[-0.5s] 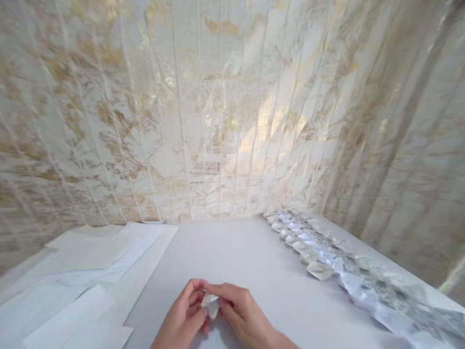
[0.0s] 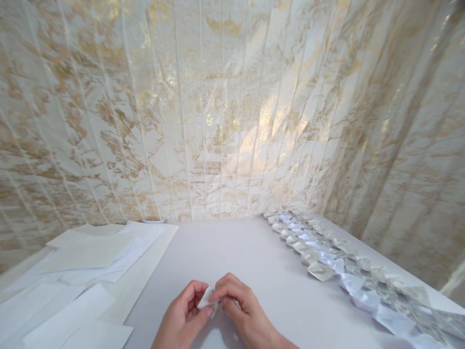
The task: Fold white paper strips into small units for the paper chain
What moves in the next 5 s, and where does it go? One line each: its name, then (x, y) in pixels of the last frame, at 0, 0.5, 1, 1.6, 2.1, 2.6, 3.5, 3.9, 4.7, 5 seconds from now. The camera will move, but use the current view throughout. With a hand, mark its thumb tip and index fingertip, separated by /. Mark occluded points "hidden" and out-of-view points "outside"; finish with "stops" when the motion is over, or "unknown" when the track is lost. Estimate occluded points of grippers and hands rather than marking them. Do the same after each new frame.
small folded white paper unit: (209, 300) (213, 309) (213, 313) (210, 293) (213, 301) (213, 302) (212, 308) (213, 311) (212, 299) (210, 297)
left hand: (215, 306)/(211, 299) (221, 312)/(220, 313) (226, 314)/(216, 322) (210, 303)/(209, 290) (213, 303)/(212, 297) (213, 302)/(208, 314) (213, 298)/(201, 316) (212, 297)/(202, 303) (208, 293)/(204, 318) (207, 293)/(204, 297)
right hand: (219, 296)/(210, 308) (215, 297)/(223, 310) (214, 300)/(216, 308) (219, 297)/(218, 292) (215, 304)/(217, 301) (212, 306)/(221, 307) (212, 300)/(224, 304) (213, 298)/(221, 292) (217, 299)/(220, 292) (215, 297)/(220, 301)

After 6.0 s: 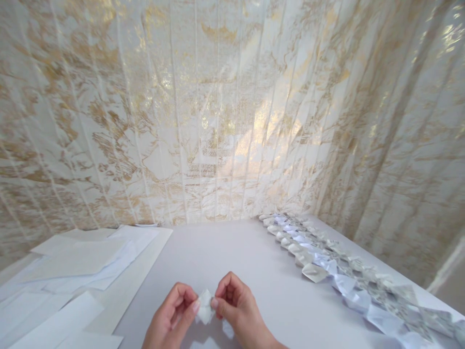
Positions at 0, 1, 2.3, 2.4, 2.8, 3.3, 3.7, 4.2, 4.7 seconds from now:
small folded white paper unit: (205, 306) (208, 307) (208, 306) (204, 311) (202, 309) (203, 312) (204, 318) (206, 311) (204, 309)
right hand: (207, 300)/(220, 298) (210, 299)/(221, 305) (215, 327)/(198, 300) (213, 333)/(193, 301) (205, 324)/(197, 313) (207, 311)/(207, 321) (206, 310)/(213, 315) (209, 307)/(209, 298) (211, 304)/(207, 299)

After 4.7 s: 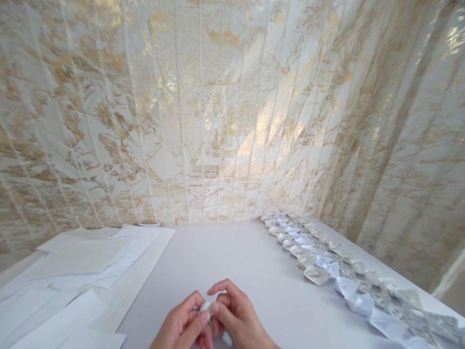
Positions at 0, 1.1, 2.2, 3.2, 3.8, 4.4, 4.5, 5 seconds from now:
small folded white paper unit: (206, 308) (208, 312) (208, 311) (207, 294) (212, 305) (209, 306) (209, 306) (207, 310)
left hand: (214, 309)/(208, 323) (205, 309)/(202, 318) (205, 303)/(197, 314) (196, 290)/(199, 295) (207, 308)/(209, 313) (201, 306)/(202, 299) (200, 304)/(203, 301) (199, 310)/(207, 309)
right hand: (213, 304)/(209, 299) (215, 314)/(208, 312) (216, 305)/(212, 312) (222, 282)/(225, 293) (225, 305)/(216, 301) (226, 309)/(213, 292) (227, 311)/(212, 291) (228, 313)/(213, 290)

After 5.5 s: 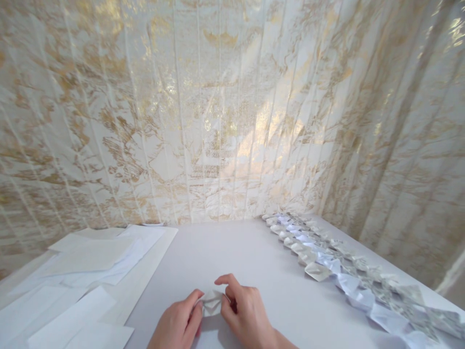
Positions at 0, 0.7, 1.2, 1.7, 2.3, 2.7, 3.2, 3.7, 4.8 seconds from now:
small folded white paper unit: (211, 303) (211, 307) (212, 301) (211, 306) (213, 305) (213, 311) (217, 316) (325, 284) (326, 284)
left hand: (202, 301)/(206, 313) (199, 301)/(204, 314) (197, 307)/(209, 297) (194, 305)/(206, 296) (200, 308)/(210, 297) (204, 308)/(210, 301) (197, 296)/(206, 285) (205, 300)/(211, 298) (206, 297)/(212, 293)
right hand: (227, 302)/(215, 288) (222, 299)/(214, 297) (227, 296)/(218, 289) (225, 308)/(212, 288) (231, 305)/(215, 286) (232, 312)/(218, 294) (222, 309)/(223, 311) (329, 280)/(329, 290) (235, 293)/(224, 298)

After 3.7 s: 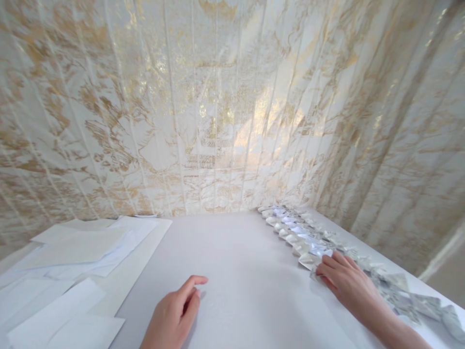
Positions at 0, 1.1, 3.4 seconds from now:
flat white paper sheet: (89, 333) (89, 333) (177, 290)
left hand: (199, 291)/(205, 288) (200, 288)/(206, 284) (164, 260)/(166, 260)
right hand: (322, 270)/(322, 280) (230, 284)/(219, 290) (214, 305)/(201, 282)

